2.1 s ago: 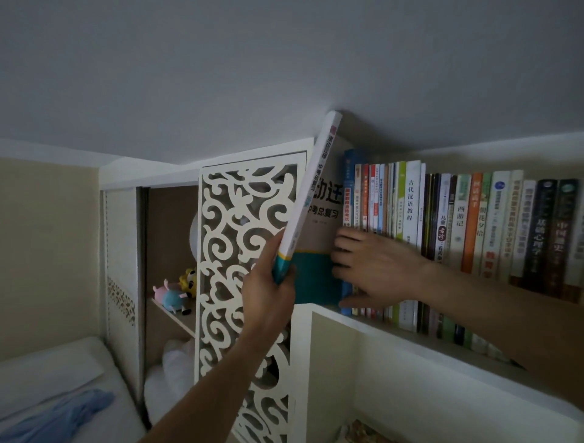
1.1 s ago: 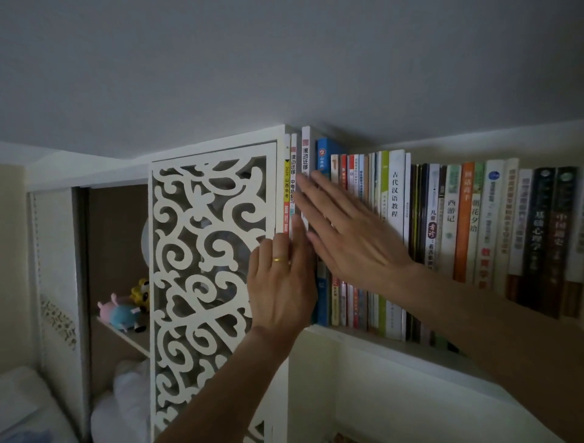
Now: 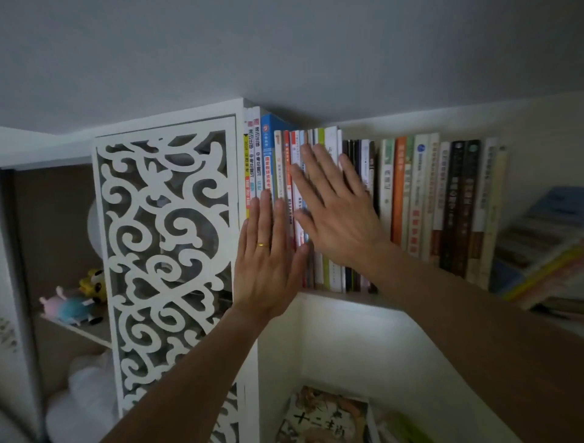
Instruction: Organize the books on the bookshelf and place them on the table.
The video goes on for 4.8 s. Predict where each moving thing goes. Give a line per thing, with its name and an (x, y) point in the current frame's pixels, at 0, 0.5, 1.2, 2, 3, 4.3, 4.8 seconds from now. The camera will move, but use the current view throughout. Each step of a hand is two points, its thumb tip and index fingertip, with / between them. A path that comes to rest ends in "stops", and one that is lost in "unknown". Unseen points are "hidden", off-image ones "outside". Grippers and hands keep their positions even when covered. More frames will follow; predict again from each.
bunch of thin colorful books: (543, 251) (543, 251) (543, 251) (500, 214) (527, 234) (535, 326) (535, 326)
bunch of thin red and brown books: (561, 309) (561, 309) (554, 287) (457, 219) (492, 234) (575, 327) (575, 327)
orange zodiac picture book: (327, 420) (327, 420) (327, 420) (327, 420) (327, 420) (327, 420) (335, 430)
left hand: (300, 242)/(275, 204) (490, 246)/(480, 196) outside (582, 214)/(579, 162) (518, 226)/(454, 221) (399, 351)/(399, 309) (335, 441)/(324, 416)
right hand: (297, 207)/(300, 161) (495, 250)/(498, 199) outside outside/(576, 210) (534, 255)/(555, 193) (511, 368)/(542, 334) outside/(384, 429)

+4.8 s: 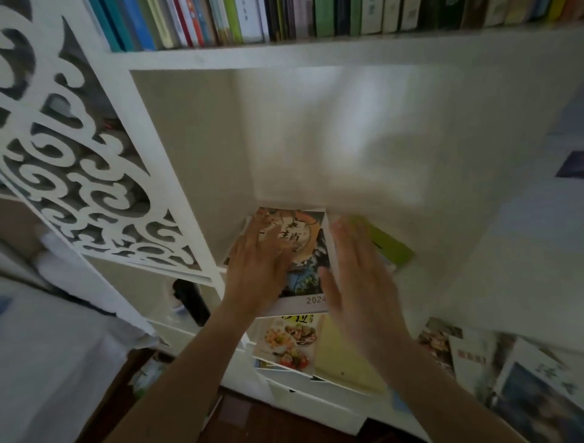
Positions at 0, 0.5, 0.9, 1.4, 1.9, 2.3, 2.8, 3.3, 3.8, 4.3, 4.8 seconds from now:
orange zodiac picture book: (288, 237) (307, 241) (325, 234) (319, 238) (328, 241) (339, 248) outside outside outside stops
gray wolf-tale picture book: hidden (254, 234) (263, 240) (271, 233) (275, 232) (280, 231) hidden hidden hidden hidden hidden
magazine with blue landscape cover: (297, 283) (297, 283) (290, 282) (293, 281) (295, 275) (339, 291) (431, 323) hidden hidden hidden hidden
Reader magazine with girl cover: (543, 402) (543, 402) (543, 402) (543, 402) (543, 402) (543, 402) (543, 402) (543, 402) (543, 402) outside outside
left hand: (287, 246)/(278, 228) (267, 263)/(274, 252) (249, 269)/(237, 254) (258, 270)/(267, 247) (255, 265)/(257, 266) (295, 251)/(285, 239) outside outside outside (507, 407)/(490, 393) (513, 395)/(495, 388)
right hand: (321, 266)/(335, 227) (332, 247)/(337, 227) (340, 245)/(332, 242) (335, 249)/(334, 249) (346, 254)/(345, 251) (370, 279)/(385, 252) outside outside outside (578, 441)/outside outside

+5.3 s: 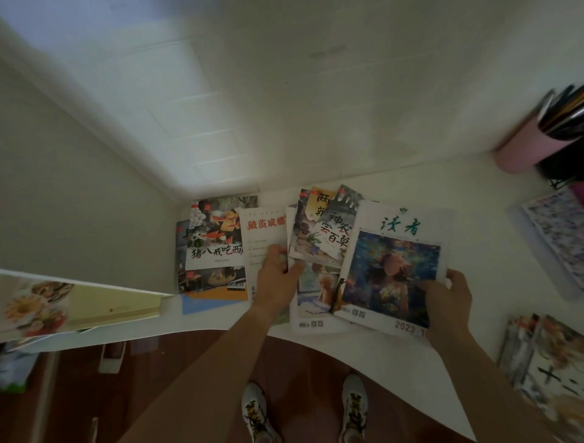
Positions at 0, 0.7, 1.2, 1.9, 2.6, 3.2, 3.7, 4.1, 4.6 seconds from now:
Reader magazine with girl cover: (391, 272) (380, 281) (304, 273) (205, 276) (343, 275) (347, 273) (409, 310) (420, 301) (420, 302)
Reader magazine with pastel cover: (317, 288) (289, 271) (259, 266) hidden hidden hidden hidden hidden hidden
white booklet with red title: (265, 248) (265, 248) (253, 247) hidden hidden hidden hidden hidden hidden
bunch of picture books with herbalist cover: (327, 228) (327, 228) (327, 228) (347, 230) (366, 218) (366, 218) (366, 218) (381, 221) (381, 223)
left hand: (301, 260)/(292, 256) (269, 259)/(265, 265) (273, 262)/(266, 272) (180, 278)/(173, 255) (304, 287)/(304, 257) (313, 278)/(310, 250) (342, 251)/(331, 244) (351, 224)/(306, 218) (350, 225)/(321, 211)
right hand: (418, 282)/(428, 272) (413, 287)/(421, 280) (335, 277)/(335, 261) (312, 276)/(329, 253) (371, 279)/(373, 250) (365, 288)/(373, 254) (431, 300)/(445, 301) (391, 287)/(400, 265) (387, 299)/(398, 275)

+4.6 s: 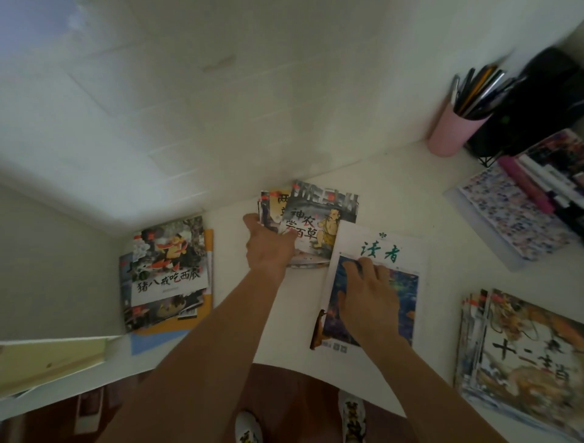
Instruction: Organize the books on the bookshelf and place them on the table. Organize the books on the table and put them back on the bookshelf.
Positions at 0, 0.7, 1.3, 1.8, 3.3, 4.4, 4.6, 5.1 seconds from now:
stack of square picture books: (471, 343) (471, 343) (471, 343) hidden (566, 325) (550, 353) (533, 350) hidden
Reader magazine with girl cover: (372, 297) (378, 312) stops
bunch of picture books with herbalist cover: (312, 224) (374, 262) (397, 315) (445, 319) outside outside outside (565, 347)
left hand: (296, 231)/(266, 222) (325, 270)/(318, 259) (350, 309)/(349, 292) (381, 309)/(376, 275) (535, 348)/(533, 318) (565, 389)/(508, 309) (513, 367)/(486, 323) (522, 339)/(468, 321)
right hand: (344, 300)/(351, 273) (391, 269)/(402, 246) (410, 309)/(405, 300) (456, 314)/(455, 297) (573, 364)/outside outside (570, 388)/(577, 349) (531, 332)/(557, 345)

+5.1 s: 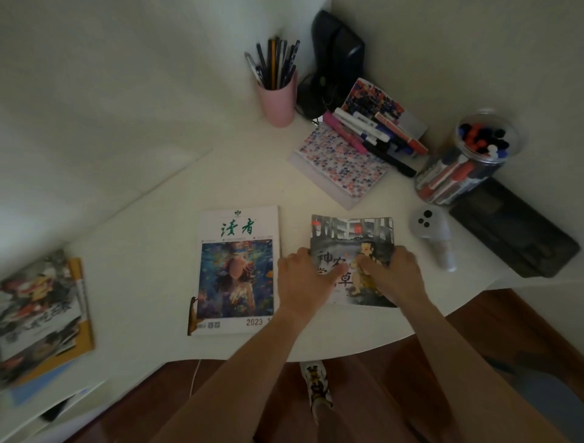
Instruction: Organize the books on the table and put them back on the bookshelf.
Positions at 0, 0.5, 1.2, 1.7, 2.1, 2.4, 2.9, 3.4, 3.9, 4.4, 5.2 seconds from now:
Reader magazine with girl cover: (237, 272) (235, 272) (184, 257) (174, 259) outside hidden hidden hidden hidden hidden hidden
bunch of picture books with herbalist cover: (354, 260) (319, 262) (319, 262) (319, 262) (319, 262) hidden hidden hidden hidden hidden hidden
left hand: (347, 264)/(314, 264) (210, 279)/(181, 278) (148, 288)/(143, 273) (151, 285)/(142, 266) outside unknown
right hand: (356, 256)/(385, 259) (253, 275)/(274, 251) (207, 252)/(208, 229) (193, 266)/(181, 244) outside unknown

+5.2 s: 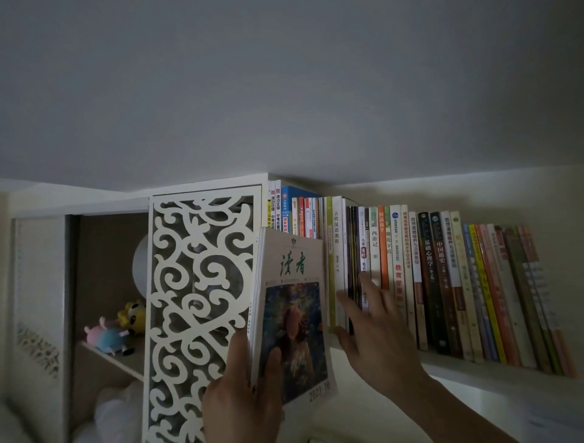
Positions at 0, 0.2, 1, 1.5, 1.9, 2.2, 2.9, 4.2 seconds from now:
Reader magazine with girl cover: (292, 324) (275, 323) (281, 315) (308, 303) (314, 302) (313, 302) (306, 308) (301, 331)
left hand: (287, 356)/(262, 331) (268, 354)/(248, 338) (276, 343)/(254, 327) (306, 326)/(283, 309) (311, 333)/(288, 310) (316, 339)/(292, 311) (307, 338)/(284, 315) (285, 354)/(270, 333)
right hand: (336, 334)/(343, 300) (349, 299)/(358, 259) (358, 274)/(364, 226) (346, 283)/(363, 225) (352, 287)/(355, 241) (351, 289)/(356, 242) (347, 290)/(353, 233) (348, 293)/(352, 265)

